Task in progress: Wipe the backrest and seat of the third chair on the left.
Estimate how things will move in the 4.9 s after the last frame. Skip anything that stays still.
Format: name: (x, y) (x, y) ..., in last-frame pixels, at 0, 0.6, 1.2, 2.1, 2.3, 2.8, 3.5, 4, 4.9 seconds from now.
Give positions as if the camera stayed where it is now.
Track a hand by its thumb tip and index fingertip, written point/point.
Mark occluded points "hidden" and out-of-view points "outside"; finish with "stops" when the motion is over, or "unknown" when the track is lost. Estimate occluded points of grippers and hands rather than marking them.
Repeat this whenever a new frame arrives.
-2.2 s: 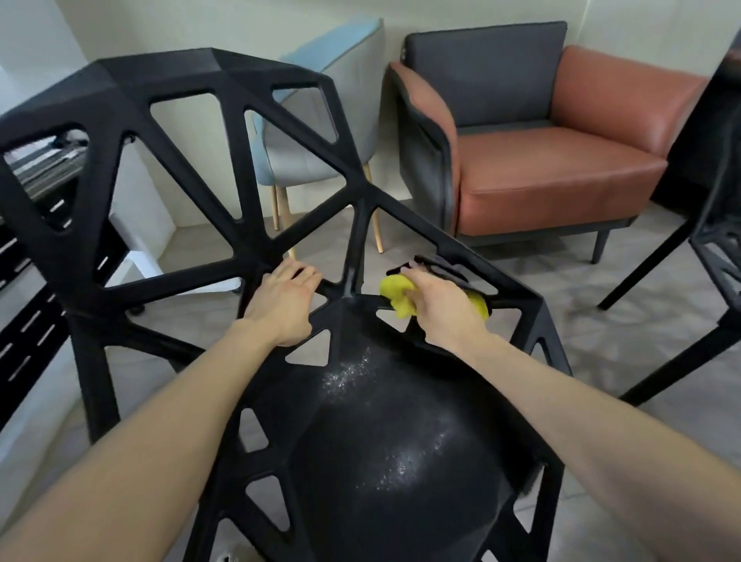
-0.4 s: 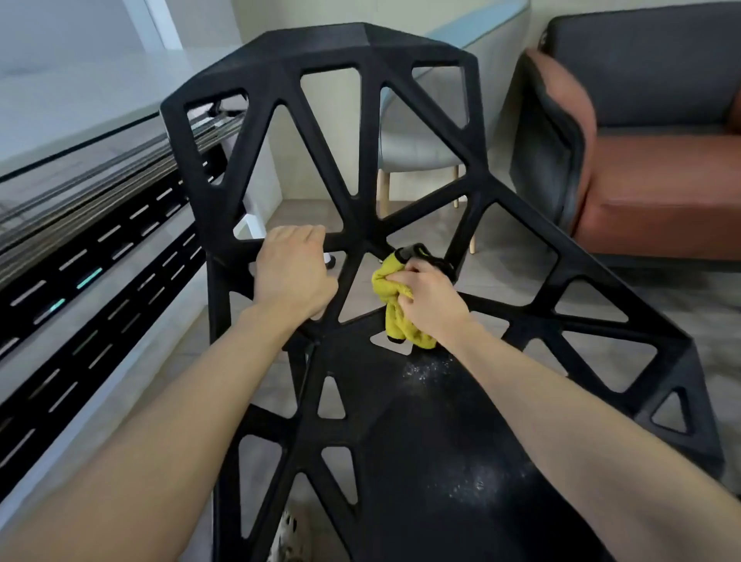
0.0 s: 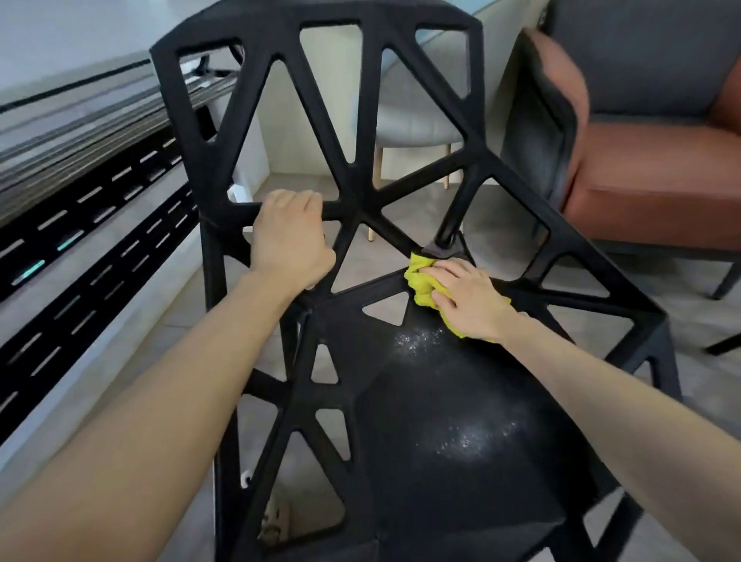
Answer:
black lattice plastic chair: (388, 330) (395, 365) (371, 286) (333, 311) (333, 311) (333, 311) (349, 295) (413, 301) (429, 383)
yellow and grey cleaning cloth: (431, 282) (424, 279) (431, 264) (382, 238) (388, 196) (397, 270) (392, 290) (395, 263) (422, 314)
left hand: (310, 247)/(310, 224) (278, 378)/(283, 357) (262, 264)/(265, 262) (356, 236)/(356, 205) (362, 201)/(336, 178) (333, 276)/(355, 276) (310, 326)/(314, 318) (297, 353)/(296, 337) (294, 355)/(296, 339)
right hand: (437, 293)/(426, 275) (437, 273)/(423, 267) (442, 230)/(432, 232) (431, 226)/(445, 221) (429, 181)/(436, 173) (438, 283)/(441, 292) (383, 302)/(387, 279) (389, 271)/(400, 245) (411, 321)/(414, 295)

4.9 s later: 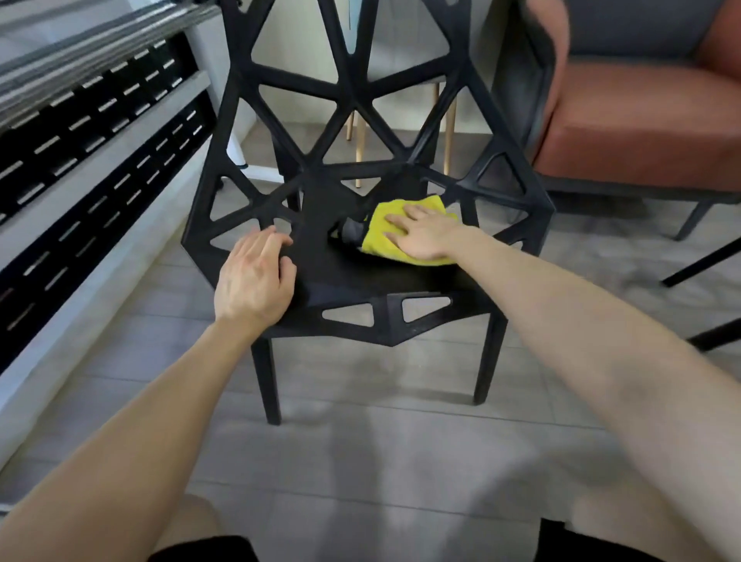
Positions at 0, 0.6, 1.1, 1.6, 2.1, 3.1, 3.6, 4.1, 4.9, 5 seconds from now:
black lattice plastic chair: (361, 197) (368, 220) (382, 233) (373, 221) (355, 186) (356, 152) (345, 158) (364, 138) (347, 120) (361, 112)
yellow and grey cleaning cloth: (394, 229) (362, 308) (352, 307) (408, 291) (410, 252) (403, 237) (351, 183) (305, 183) (330, 245) (324, 199)
left hand: (279, 257)/(281, 247) (280, 258)/(281, 246) (279, 261)/(279, 250) (282, 261)/(286, 247) (284, 267)/(287, 250) (280, 274)/(286, 254) (274, 276)/(282, 255) (275, 270)/(281, 250) stops
right hand: (382, 233)/(388, 215) (353, 328)/(359, 287) (333, 329)/(342, 285) (391, 298)/(405, 267) (396, 248)/(403, 227) (389, 239)/(397, 218) (344, 187)/(355, 170) (296, 193)/(301, 175) (327, 253)/(315, 225) (311, 214)/(316, 187)

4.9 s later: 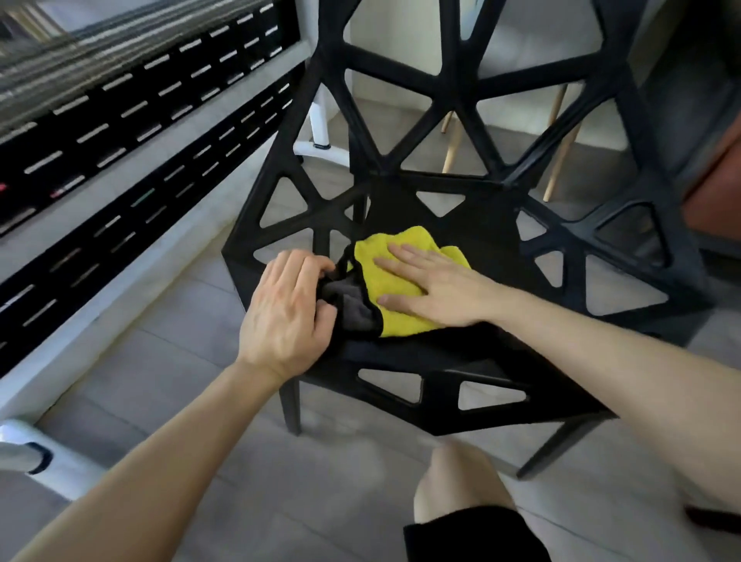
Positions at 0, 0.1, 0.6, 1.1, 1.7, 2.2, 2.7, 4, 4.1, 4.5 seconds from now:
black lattice plastic chair: (446, 222) (476, 212) (432, 224) (421, 219) (428, 227) (425, 229) (425, 226) (431, 235) (430, 235) (424, 237)
yellow and grey cleaning cloth: (388, 284) (396, 220) (468, 241) (454, 244) (387, 274) (415, 320) (505, 273) (384, 334) (382, 335) (514, 342)
left hand: (316, 304)/(324, 276) (316, 302)/(324, 276) (339, 291)/(336, 277) (332, 283)/(331, 276) (323, 278)/(329, 273) (322, 275)/(329, 272) (326, 278)/(334, 279) (326, 272)/(338, 280) (322, 271)/(336, 279) (223, 210)/(230, 190)
right hand: (382, 297)/(377, 253) (376, 237)/(390, 201) (447, 252)/(472, 220) (433, 254)/(458, 225) (365, 288)/(384, 256) (403, 330)/(421, 291) (483, 274)/(512, 252) (349, 353)/(373, 313) (337, 359)/(359, 313) (475, 344)/(509, 319)

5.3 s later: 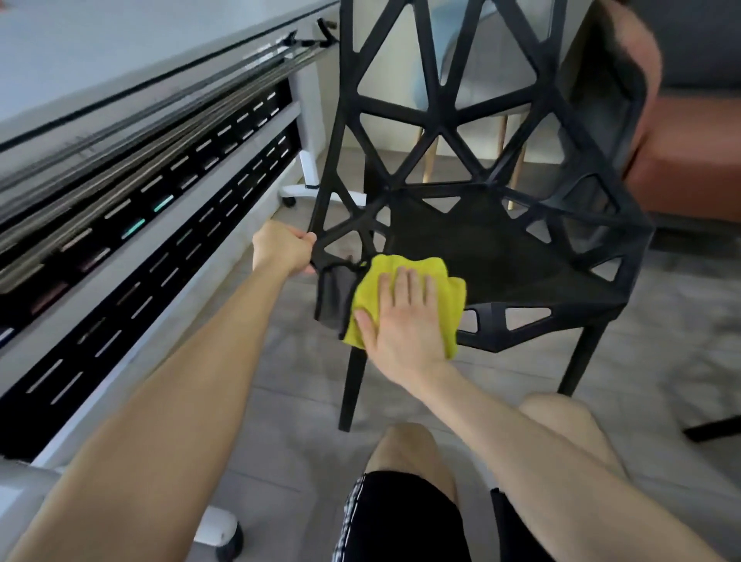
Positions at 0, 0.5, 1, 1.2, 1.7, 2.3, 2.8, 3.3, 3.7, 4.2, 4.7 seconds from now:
black lattice plastic chair: (446, 222) (454, 227) (468, 221) (467, 220) (477, 215) (472, 213) (469, 218) (475, 216) (474, 208) (467, 204) (461, 209)
yellow and grey cleaning cloth: (388, 299) (435, 316) (396, 308) (395, 261) (390, 296) (410, 266) (418, 266) (397, 275) (392, 210) (392, 221) (376, 248)
left hand: (310, 234)/(315, 243) (320, 249)/(326, 258) (323, 253)/(330, 263) (323, 252)/(330, 261) (320, 254)/(330, 260) (318, 258)/(328, 262) (319, 257)/(329, 262) (322, 259)/(333, 262) (319, 261)/(327, 272) (314, 250)/(323, 256) (311, 251)/(322, 257)
right hand: (363, 308)/(397, 278) (425, 348)/(441, 293) (386, 345)/(401, 295) (378, 263)/(396, 243) (382, 313)/(399, 280) (411, 262)/(407, 245) (418, 273)/(407, 252) (392, 277)/(385, 249) (385, 211)/(392, 196) (390, 233)/(389, 217) (382, 256)/(368, 233)

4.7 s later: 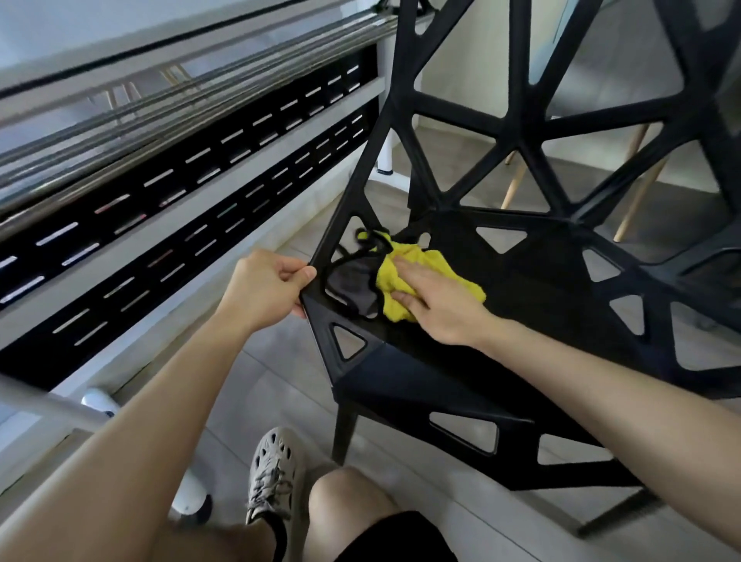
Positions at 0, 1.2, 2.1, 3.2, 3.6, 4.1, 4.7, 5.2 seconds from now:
black lattice plastic chair: (504, 261) (505, 254) (480, 254) (492, 256) (486, 262) (486, 262) (493, 264) (517, 259)
yellow and grey cleaning cloth: (391, 278) (378, 244) (412, 139) (395, 208) (316, 247) (334, 320) (313, 311) (437, 238)
left hand: (308, 268)/(320, 278) (310, 271)/(322, 279) (329, 229)/(317, 258) (278, 291)/(305, 281) (257, 314)/(291, 310) (252, 277)/(283, 272) (298, 265)/(299, 276) (296, 274)/(312, 293)
right hand: (394, 290)/(388, 257) (412, 243)/(381, 220) (427, 124)/(420, 114) (395, 200)/(400, 174) (333, 251)/(311, 223) (356, 334)/(327, 331) (321, 327)/(300, 309) (427, 253)/(430, 236)

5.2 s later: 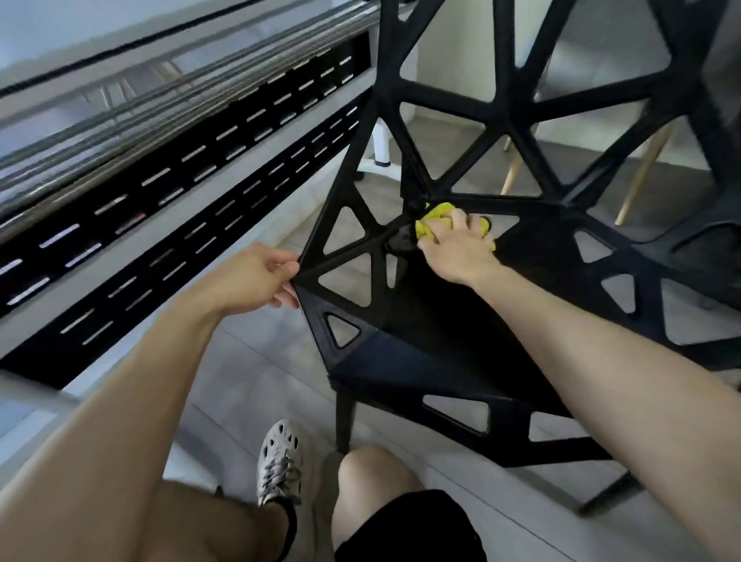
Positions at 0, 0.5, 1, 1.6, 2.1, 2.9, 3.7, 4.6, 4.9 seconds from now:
black lattice plastic chair: (509, 243) (526, 235) (497, 245) (498, 246) (488, 244) (482, 249) (500, 260) (486, 264) (477, 294)
yellow and grey cleaning cloth: (433, 227) (432, 226) (413, 295) (434, 232) (414, 294) (574, 350) (566, 362) (528, 403) (599, 553)
left hand: (293, 266)/(309, 285) (287, 262)/(299, 261) (408, 223)/(392, 238) (404, 224)/(394, 228) (411, 220)/(394, 224) (407, 280)/(406, 279) (307, 292)/(327, 303) (323, 293)/(354, 304) (329, 350)/(366, 372)
right hand: (423, 242)/(425, 226) (431, 256)/(435, 225) (420, 301)/(393, 269) (413, 237)/(410, 207) (404, 301)/(401, 268) (570, 358)/(584, 324) (560, 376)/(589, 347) (544, 479)/(543, 407) outside/(645, 561)

